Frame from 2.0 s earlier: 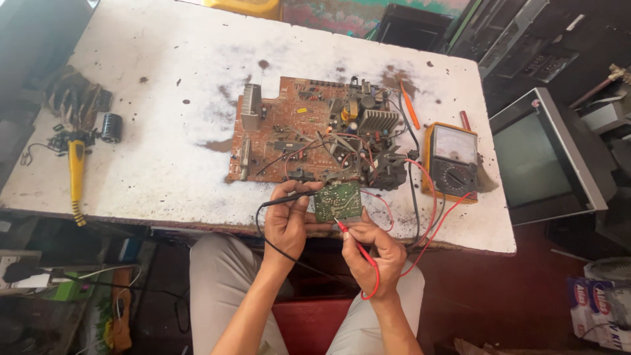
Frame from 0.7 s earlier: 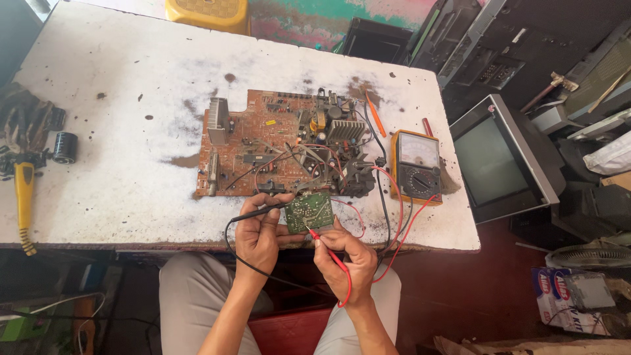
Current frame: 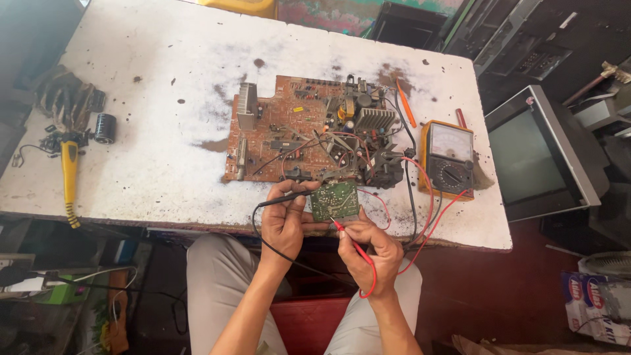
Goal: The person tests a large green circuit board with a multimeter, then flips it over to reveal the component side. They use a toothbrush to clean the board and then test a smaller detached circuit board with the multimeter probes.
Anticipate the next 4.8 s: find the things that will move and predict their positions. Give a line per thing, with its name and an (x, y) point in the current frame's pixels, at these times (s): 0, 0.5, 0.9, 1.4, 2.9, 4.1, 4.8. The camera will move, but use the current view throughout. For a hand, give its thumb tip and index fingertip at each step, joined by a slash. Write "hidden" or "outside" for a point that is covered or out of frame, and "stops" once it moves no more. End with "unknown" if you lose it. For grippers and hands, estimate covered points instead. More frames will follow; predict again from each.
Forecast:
red multimeter probe: (353, 243) (352, 241) (357, 241) (386, 226) (389, 232) (346, 231) (345, 230)
right hand: (344, 232)/(349, 236) (344, 233)/(349, 237) (351, 232)/(354, 232) (373, 220)/(371, 209) (383, 229)/(391, 212) (334, 223)/(338, 216) (333, 221)/(337, 214)

